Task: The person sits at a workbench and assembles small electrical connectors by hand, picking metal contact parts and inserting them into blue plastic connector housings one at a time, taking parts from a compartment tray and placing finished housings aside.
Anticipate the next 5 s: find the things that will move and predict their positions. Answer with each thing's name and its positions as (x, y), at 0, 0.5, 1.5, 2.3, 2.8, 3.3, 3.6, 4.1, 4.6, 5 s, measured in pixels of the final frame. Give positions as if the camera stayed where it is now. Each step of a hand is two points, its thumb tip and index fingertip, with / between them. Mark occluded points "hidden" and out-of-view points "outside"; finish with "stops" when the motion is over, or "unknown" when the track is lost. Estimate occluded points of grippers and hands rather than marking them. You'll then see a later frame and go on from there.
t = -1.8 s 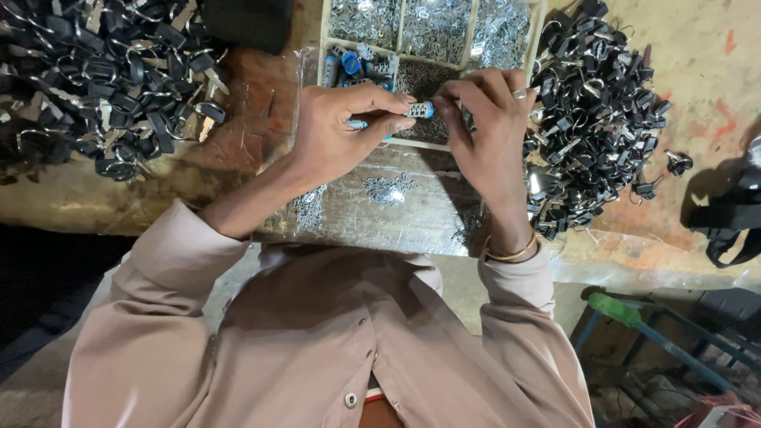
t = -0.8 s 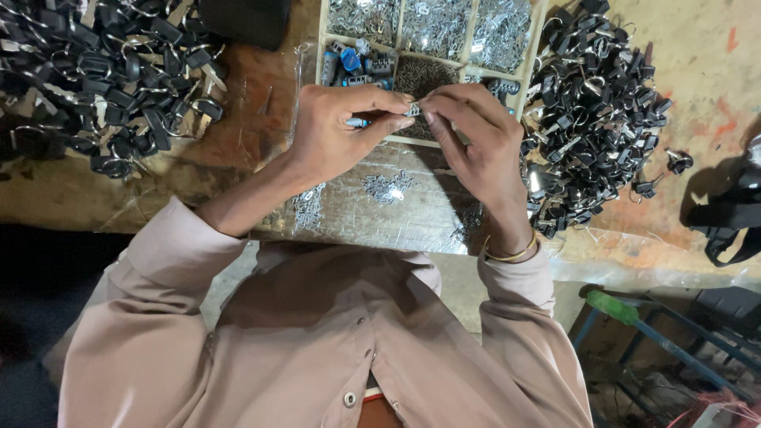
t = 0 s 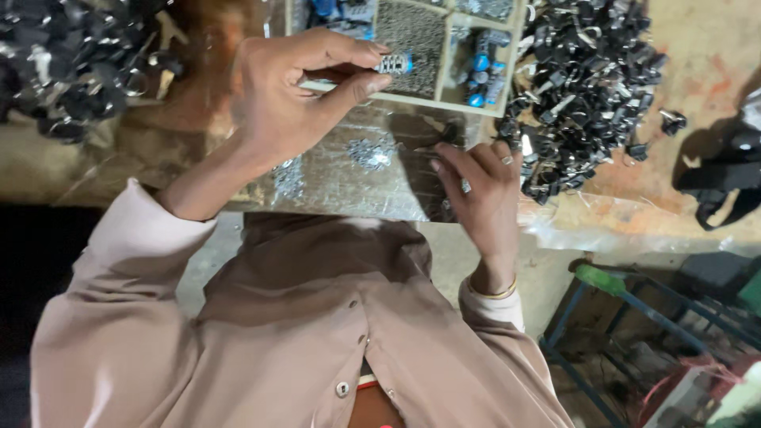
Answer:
grey slotted cylinder with blue cap: (395, 64) (286, 158) (355, 207) (361, 213) (363, 213) (363, 213) (363, 212) (362, 211) (308, 206) (336, 208)
left hand: (377, 75)/(371, 59) (276, 171)/(263, 159) (347, 219)/(343, 205) (351, 223)/(348, 210) (353, 224)/(350, 210) (354, 225)/(350, 210) (355, 224)/(352, 209) (352, 225)/(351, 209) (305, 220)/(294, 208) (333, 220)/(326, 205)
right hand: (432, 167)/(438, 152) (308, 178)/(317, 139) (376, 215)/(375, 199) (429, 210)/(447, 192) (418, 233)/(415, 226) (412, 216)/(415, 209) (375, 222)/(385, 210) (372, 223)/(375, 209) (331, 197)/(338, 175) (364, 232)/(366, 229)

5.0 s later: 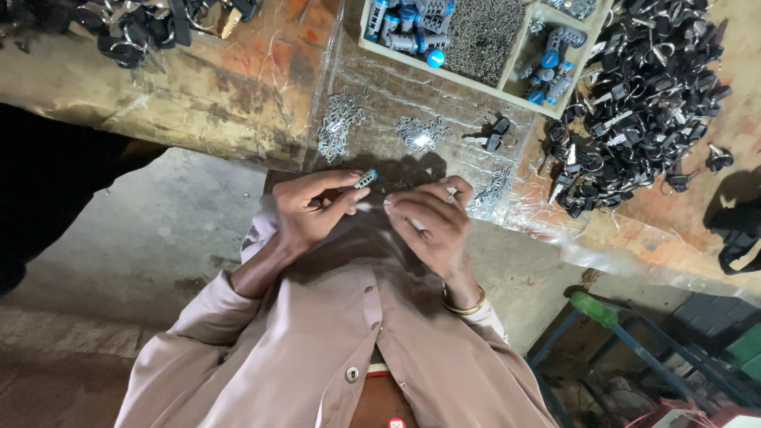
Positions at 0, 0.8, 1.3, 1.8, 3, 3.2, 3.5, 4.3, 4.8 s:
grey slotted cylinder with blue cap: (365, 180) (366, 178) (349, 173) (384, 182) (374, 180) (376, 180) (379, 181) (341, 170) (366, 177)
left hand: (360, 191)/(356, 175) (355, 191)/(354, 175) (342, 188)/(336, 173) (374, 197)/(373, 179) (368, 193)/(365, 176) (367, 193)/(366, 175) (366, 193)/(365, 178) (334, 183)/(326, 166) (360, 191)/(355, 174)
right hand: (390, 208)/(393, 205) (371, 196)/(373, 179) (371, 185)/(387, 167) (404, 200)/(428, 186) (399, 206)/(401, 197) (387, 199)/(391, 191) (385, 194)/(402, 175) (369, 170)/(385, 152) (405, 195)/(406, 179)

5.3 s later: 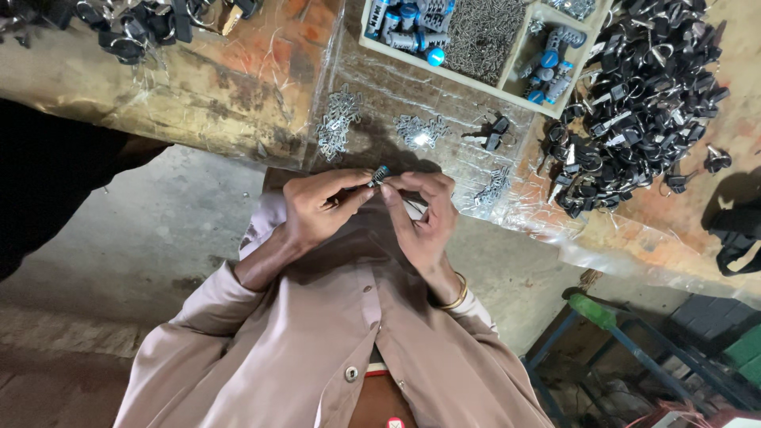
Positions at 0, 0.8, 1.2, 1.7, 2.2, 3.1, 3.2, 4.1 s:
grey slotted cylinder with blue cap: (378, 176) (398, 198) (397, 187) (431, 201) hidden hidden hidden hidden
black-headed keys on a ring: (495, 133) (504, 141) (447, 190) (474, 202) hidden hidden hidden hidden
left hand: (368, 190)/(364, 174) (398, 205)/(402, 186) (394, 191)/(398, 172) (404, 211)/(399, 194) (404, 199)/(401, 191) (473, 118)/(477, 107) (500, 97)/(506, 86) (546, 61)/(570, 44)
right hand: (386, 188)/(400, 174) (491, 158)/(508, 145) (441, 195)/(448, 177) (474, 188)/(468, 179) unknown

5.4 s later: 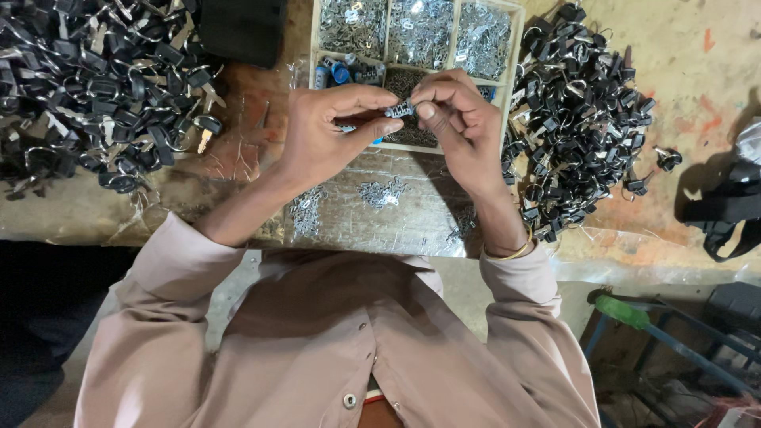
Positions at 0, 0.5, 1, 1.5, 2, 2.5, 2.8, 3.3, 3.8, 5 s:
left hand: (395, 122)/(393, 97) (396, 125)/(392, 105) (397, 127)/(393, 107) (393, 123)/(392, 106) (396, 122)/(394, 103) (398, 127)/(392, 108) (398, 128)/(391, 111) (395, 126)/(391, 108) (395, 126)/(394, 108) (393, 127)/(392, 115)
right hand: (419, 109)/(417, 101) (411, 113)/(411, 101) (412, 116)/(407, 106) (417, 111)/(413, 98) (425, 100)/(436, 99) (408, 113)/(413, 106) (403, 119)/(410, 109) (406, 119)/(410, 107) (409, 115)/(414, 106) (421, 108)/(422, 101)

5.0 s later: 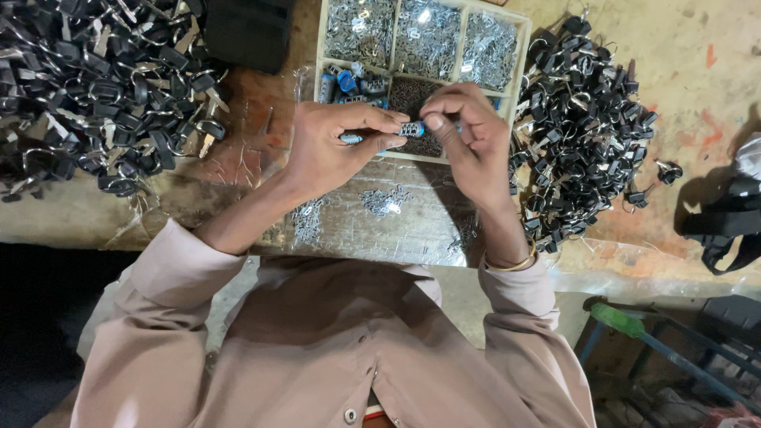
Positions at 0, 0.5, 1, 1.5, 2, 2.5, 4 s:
grey slotted cylinder with blue cap: (411, 128) (405, 130) (409, 126) (409, 126) (410, 129) (410, 127) (329, 264)
black-headed keys on a ring: hidden hidden hidden hidden hidden (514, 184) (455, 203)
left hand: (397, 137)/(397, 125) (396, 137)/(393, 124) (395, 132)/(396, 122) (396, 134)/(396, 122) (397, 136)/(397, 124) (397, 133)/(395, 123) (325, 274)/(317, 263)
right hand: (426, 119)/(427, 112) (413, 129)/(412, 119) (426, 124)/(426, 111) (422, 129)/(418, 117) (426, 129)/(418, 114) (477, 172)/(482, 158) (357, 266)/(356, 231)

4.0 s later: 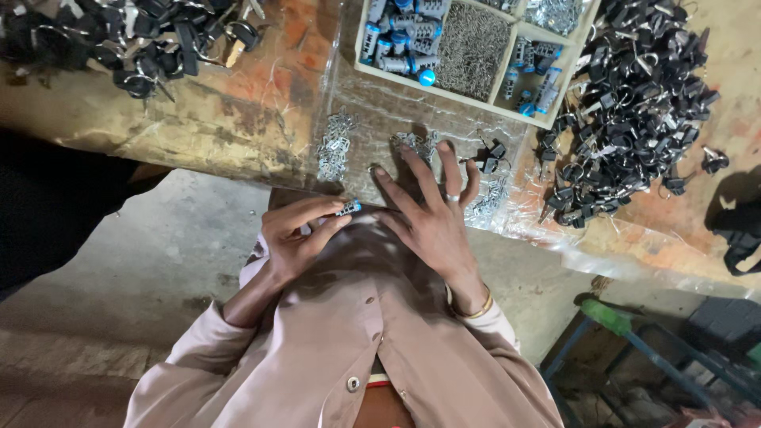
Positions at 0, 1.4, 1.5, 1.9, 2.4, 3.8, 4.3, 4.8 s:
grey slotted cylinder with blue cap: (348, 208) (390, 207) (391, 207) (391, 207) (389, 208) (394, 206) (388, 206) (387, 206)
left hand: (342, 219)/(336, 205) (382, 217)/(379, 203) (382, 218)/(380, 203) (381, 218)/(383, 204) (378, 216)/(380, 202) (384, 216)/(384, 201) (379, 217)/(378, 202) (378, 216)/(377, 200)
right hand: (377, 214)/(382, 176) (415, 217)/(418, 208) (410, 218)/(418, 208) (400, 219)/(406, 210) (437, 226)/(466, 213) (398, 216)/(417, 202) (414, 205)/(432, 177) (408, 210)/(435, 173)

